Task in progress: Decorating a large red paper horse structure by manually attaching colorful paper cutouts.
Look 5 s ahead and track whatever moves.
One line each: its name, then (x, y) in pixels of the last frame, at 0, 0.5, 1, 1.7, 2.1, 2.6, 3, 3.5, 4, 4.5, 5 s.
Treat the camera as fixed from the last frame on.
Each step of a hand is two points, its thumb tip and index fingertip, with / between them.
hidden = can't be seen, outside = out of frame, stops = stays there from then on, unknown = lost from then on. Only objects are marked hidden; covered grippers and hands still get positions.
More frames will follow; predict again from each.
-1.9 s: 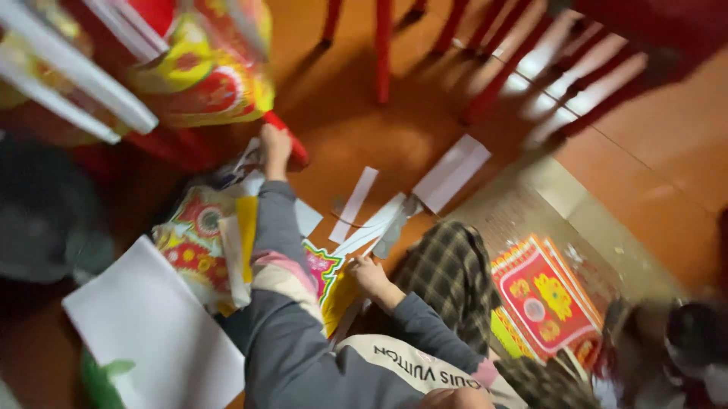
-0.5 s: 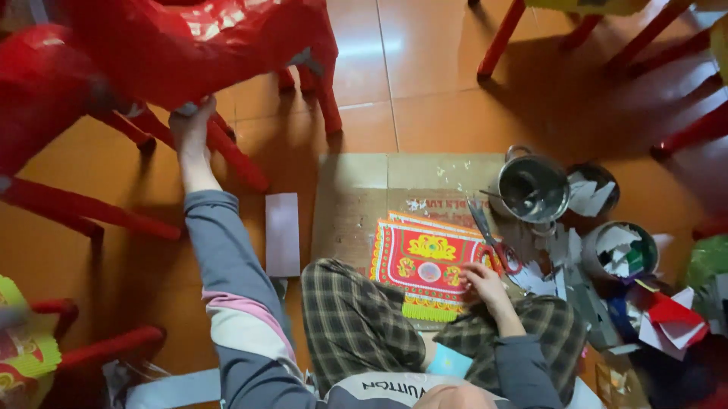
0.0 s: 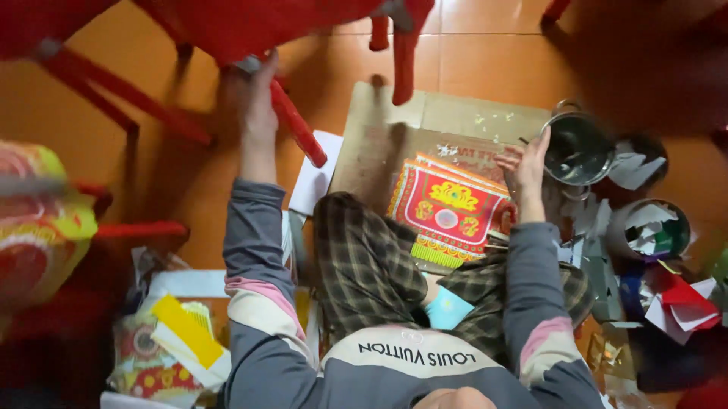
large red paper horse: (267, 17) (283, 55) (301, 60) (308, 52) (308, 59) (315, 55) (315, 51) (303, 65) (301, 67) (309, 57) (300, 67)
long glue brush: (537, 148) (543, 170) (549, 193) (509, 136) (227, 84) (156, 85) (223, 78) (336, 147) (446, 73) (287, 158) (435, 78)
left hand: (273, 53)/(260, 54) (277, 127)/(274, 137) (292, 134)/(290, 145) (286, 131)/(276, 127) (279, 130)/(264, 123) (283, 129)/(272, 128) (280, 129)/(272, 131) (287, 138)/(286, 146) (291, 135)/(290, 149) stops
right hand: (533, 139)/(544, 130) (545, 190)/(546, 179) (542, 217)/(553, 202) (511, 180)/(510, 165) (295, 154)/(278, 132) (245, 138)/(215, 120) (280, 127)/(268, 113) (358, 170)/(351, 154) (443, 115)/(444, 107) (308, 181)/(304, 171) (446, 119)/(436, 111)

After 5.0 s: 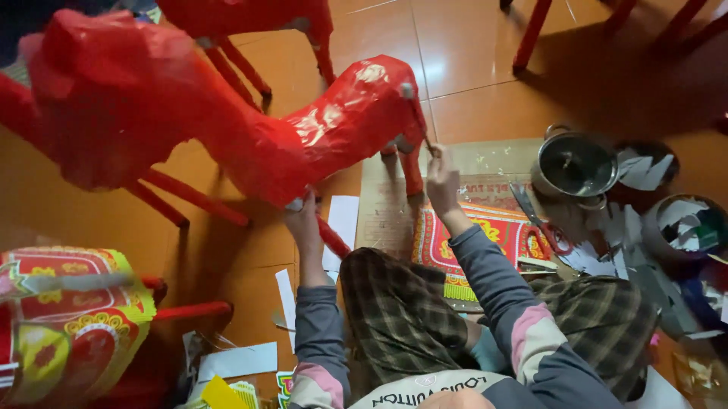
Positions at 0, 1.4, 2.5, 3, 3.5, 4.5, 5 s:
long glue brush: (421, 123) (602, 125) (626, 181) stops
left hand: (313, 185)/(313, 194) (440, 233)/(436, 230) (446, 264)/(443, 261) (448, 289)/(439, 275) (461, 278)/(448, 272) (460, 273)/(456, 251) (459, 263)/(456, 240)
right hand: (438, 152)/(428, 148) (599, 137)/(594, 123) (553, 224)/(542, 217) (528, 274)/(524, 274) (534, 257)/(533, 256) (648, 197)/(646, 184) (673, 291)/(686, 290)

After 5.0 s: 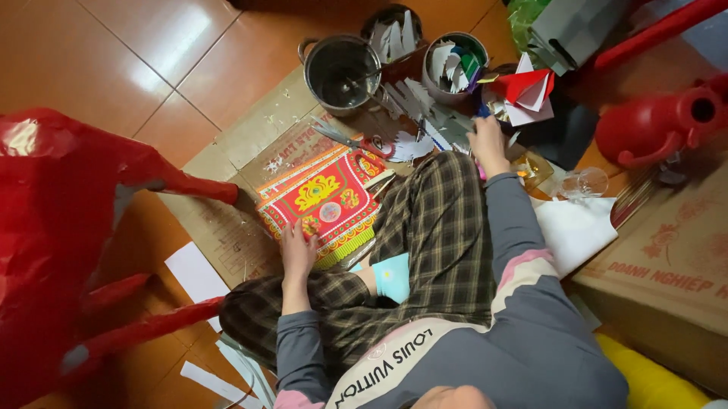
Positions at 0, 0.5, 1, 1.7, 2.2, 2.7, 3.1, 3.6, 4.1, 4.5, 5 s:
gray notched paper cutout: hidden hidden hidden (352, 226) (362, 226) (331, 238) (328, 248) (325, 237) (329, 211) stops
gray notched paper cutout: hidden hidden hidden hidden hidden hidden hidden (286, 230) (234, 237) (240, 255) (240, 255)
bunch of gray paper cutouts: (461, 131) (461, 131) (486, 115) (365, 227) (378, 227) (451, 152) (492, 113) (485, 132) stops
left hand: (316, 237)/(300, 219) (318, 237)/(305, 221) (318, 236)/(306, 224) (347, 231)/(345, 222) (367, 251)/(354, 235) (335, 248)/(330, 241) (338, 256)/(332, 249) (291, 231)/(287, 231) (231, 242)/(219, 240) (267, 213)/(267, 214) (326, 212)/(316, 190)
right hand: (467, 136)/(474, 129) (468, 135)/(476, 125) (488, 127)/(489, 128) (356, 223)/(350, 222) (384, 228)/(384, 223) (437, 182)/(430, 167) (437, 163)/(433, 150) (325, 222)/(327, 220) (327, 215)/(326, 208) (326, 214)/(329, 207) (342, 221)/(336, 215)

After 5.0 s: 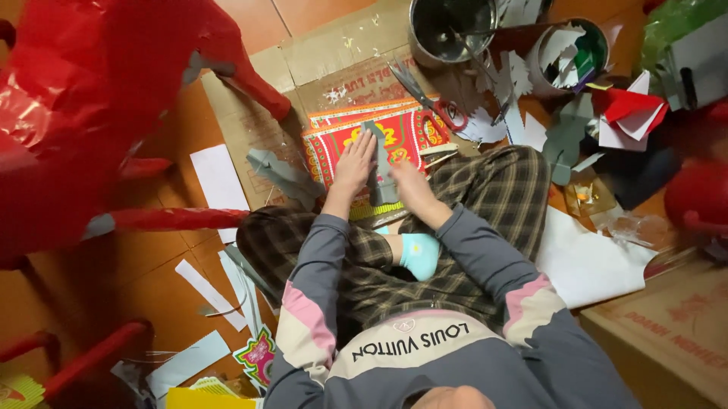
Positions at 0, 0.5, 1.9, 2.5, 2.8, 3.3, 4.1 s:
left hand: (376, 164)/(375, 138) (383, 175)/(377, 143) (315, 152)/(307, 147) (315, 151)/(311, 153) (315, 157)/(310, 148) (307, 167)/(302, 151) (321, 167)/(317, 164)
right hand: (393, 180)/(389, 171) (426, 167)/(426, 159) (446, 123)/(437, 103) (415, 152)/(415, 136) (413, 163)/(412, 148) (405, 174)/(408, 164) (408, 176)/(406, 160)

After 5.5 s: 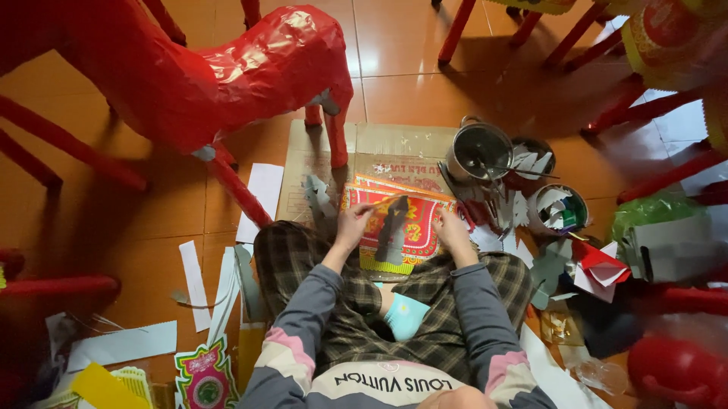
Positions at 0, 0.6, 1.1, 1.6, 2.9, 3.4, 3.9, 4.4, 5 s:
red and yellow patterned paper saddle sheet: (396, 227) (411, 230) (358, 188) (307, 106) (304, 103) (302, 104) (298, 106) (295, 110) (289, 115)
left hand: (374, 212)/(377, 207) (353, 217)/(357, 215) (265, 182)/(261, 184) (219, 125)/(215, 135) (298, 49)/(263, 34) (288, 50)/(264, 36) (279, 50)/(262, 37) (279, 52)/(262, 38) (177, 92)/(131, 69)
right hand: (430, 224)/(435, 211) (470, 220)/(469, 217) (423, 130)/(425, 137) (365, 51)/(363, 61) (351, 42)/(353, 46) (348, 36)/(348, 45) (344, 34)/(345, 43) (337, 60)/(333, 47) (422, 220)/(419, 218)

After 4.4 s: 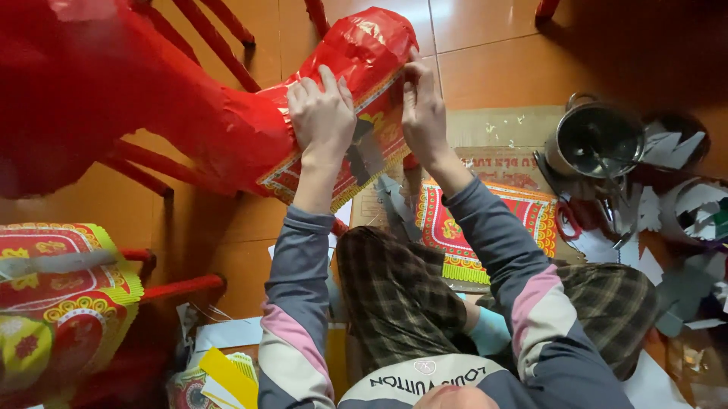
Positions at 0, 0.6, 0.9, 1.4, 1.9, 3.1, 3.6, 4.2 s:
large red paper horse: (284, 125) (284, 125) (290, 116) stops
red and yellow patterned paper saddle sheet: (362, 145) (356, 158) (356, 158) (356, 158) (356, 158) (371, 131) (372, 127) (368, 132)
left hand: (341, 80)/(322, 66) (241, 173)/(195, 165) (264, 196)/(170, 175) (263, 183)/(169, 161) (376, 92)/(349, 67) (368, 40)/(334, 28) (367, 42)/(338, 20) (375, 41)/(344, 5)
right hand: (408, 83)/(402, 69) (512, 242)/(508, 239) (516, 265)/(514, 260) (511, 274)/(510, 272) (507, 271)/(506, 267) (417, 44)/(419, 37) (409, 39)/(416, 18) (489, 265)/(482, 255)

